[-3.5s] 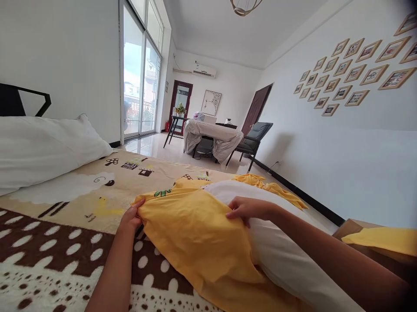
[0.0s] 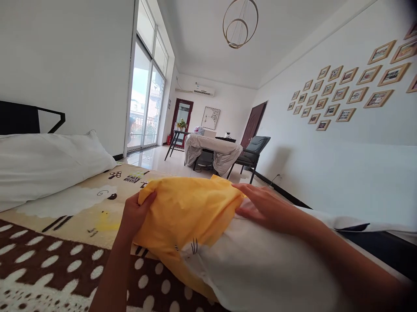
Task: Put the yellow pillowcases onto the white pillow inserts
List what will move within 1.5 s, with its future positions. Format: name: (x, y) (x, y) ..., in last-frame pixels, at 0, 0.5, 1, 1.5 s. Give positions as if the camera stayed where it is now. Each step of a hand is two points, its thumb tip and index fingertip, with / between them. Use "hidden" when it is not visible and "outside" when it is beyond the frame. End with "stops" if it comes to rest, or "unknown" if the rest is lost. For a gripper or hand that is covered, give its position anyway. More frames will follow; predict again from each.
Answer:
yellow pillowcase with pineapple print: (186, 217) (168, 214) (172, 213) (183, 221)
white pillow insert with dark side band: (280, 260) (286, 269) (295, 264) hidden
left hand: (158, 194)/(152, 204) (204, 227)/(201, 195) (206, 220)/(213, 213) (241, 253)/(245, 239)
right hand: (238, 208)/(231, 190) (236, 233)/(226, 200) (239, 269)/(228, 232) unknown

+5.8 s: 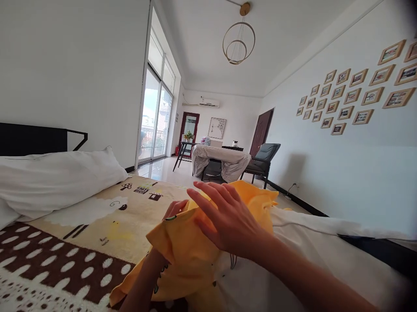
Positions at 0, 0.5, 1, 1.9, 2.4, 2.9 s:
yellow pillowcase with pineapple print: hidden (197, 241) (206, 238) (208, 237) (198, 235) (199, 238)
right hand: (198, 214)/(190, 198) (207, 195)/(207, 199) (187, 218)/(187, 214) (191, 236)/(191, 246) (197, 210)/(192, 215) (200, 196)/(189, 190)

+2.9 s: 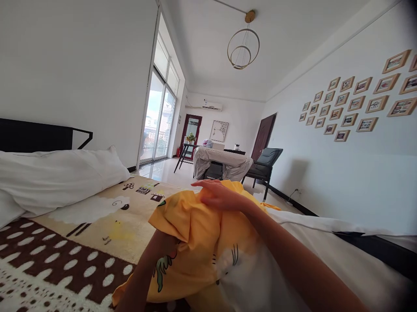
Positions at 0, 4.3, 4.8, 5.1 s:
yellow pillowcase with pineapple print: (202, 238) (197, 244) stops
left hand: (180, 223)/(178, 225) (151, 227)/(150, 224) (148, 224)/(152, 220) (159, 223)/(160, 219)
right hand: (203, 197)/(193, 191) (176, 204)/(184, 207) (178, 206)/(175, 207) (179, 204)/(177, 204)

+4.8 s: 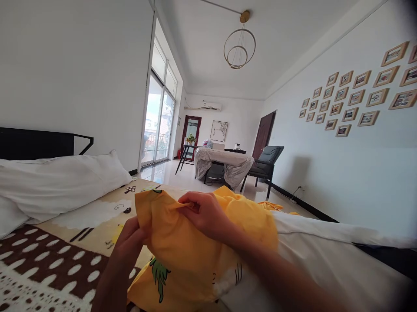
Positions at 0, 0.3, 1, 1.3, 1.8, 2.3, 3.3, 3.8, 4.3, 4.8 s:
yellow pillowcase with pineapple print: (199, 247) (198, 247) (198, 250) (196, 247) (197, 241) (196, 247) (195, 239) (200, 245) (200, 247) (198, 254)
left hand: (150, 228)/(154, 223) (161, 226)/(162, 222) (166, 216)/(164, 222) (163, 214)/(161, 222) (157, 207)/(159, 207) (168, 217)/(167, 216) (156, 214)/(155, 226) (169, 222)/(174, 217) (156, 217)/(159, 223) (160, 220)/(165, 217)
right hand: (179, 209)/(177, 209) (180, 207)/(179, 206) (177, 210)/(170, 212) (178, 202)/(182, 212) (191, 195)/(198, 205) (179, 209)/(180, 210) (187, 205)/(191, 206) (176, 209)/(174, 207) (174, 216)/(174, 218) (168, 220)/(166, 215)

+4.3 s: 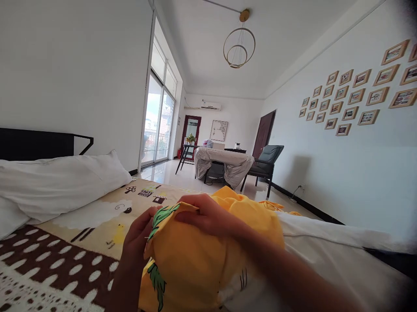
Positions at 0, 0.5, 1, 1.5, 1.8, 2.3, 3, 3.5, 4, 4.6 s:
left hand: (158, 218)/(160, 225) (162, 222)/(167, 218) (165, 239)/(171, 220) (160, 218)/(159, 211) (163, 217)/(159, 219) (168, 220)/(169, 214) (160, 213)/(156, 207) (169, 217)/(168, 213) (162, 216)/(160, 220) (159, 212)/(156, 209)
right hand: (175, 218)/(176, 220) (170, 221)/(168, 217) (169, 212)/(178, 217) (186, 193)/(189, 200) (174, 229)/(181, 243) (174, 219)/(174, 222) (168, 220)/(176, 226) (171, 216)/(170, 219) (173, 214)/(173, 206) (164, 215)/(165, 215)

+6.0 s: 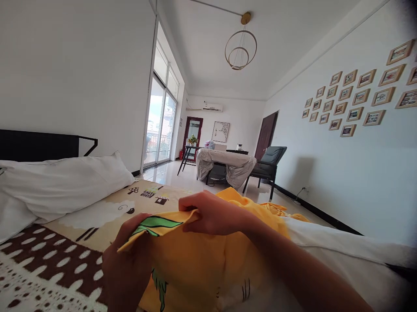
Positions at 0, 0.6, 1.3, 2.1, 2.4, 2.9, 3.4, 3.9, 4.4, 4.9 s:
yellow pillowcase with pineapple print: (205, 256) (204, 247) (214, 239) (207, 241) (209, 241) (209, 243) (207, 241) (206, 240) (206, 238) (199, 229)
white pillow insert with dark side band: (306, 262) (306, 262) (291, 266) (291, 270) (292, 275) (291, 274) (290, 274) (291, 273) (289, 270) (278, 260)
left hand: (150, 227)/(150, 218) (170, 225)/(172, 213) (190, 224)/(194, 223) (183, 220)/(182, 223) (182, 221)/(184, 231) (183, 243)/(187, 244) (177, 227)/(180, 232) (172, 219)/(183, 226) (200, 223)/(195, 226) (179, 213)/(173, 219)
right hand: (185, 231)/(194, 220) (193, 204)/(184, 199) (220, 180)/(219, 181) (219, 180)/(220, 181) (218, 176)/(220, 178) (219, 178)/(219, 181) (221, 180)/(221, 183) (220, 181)/(220, 183) (208, 181)/(204, 183) (211, 175)/(202, 171)

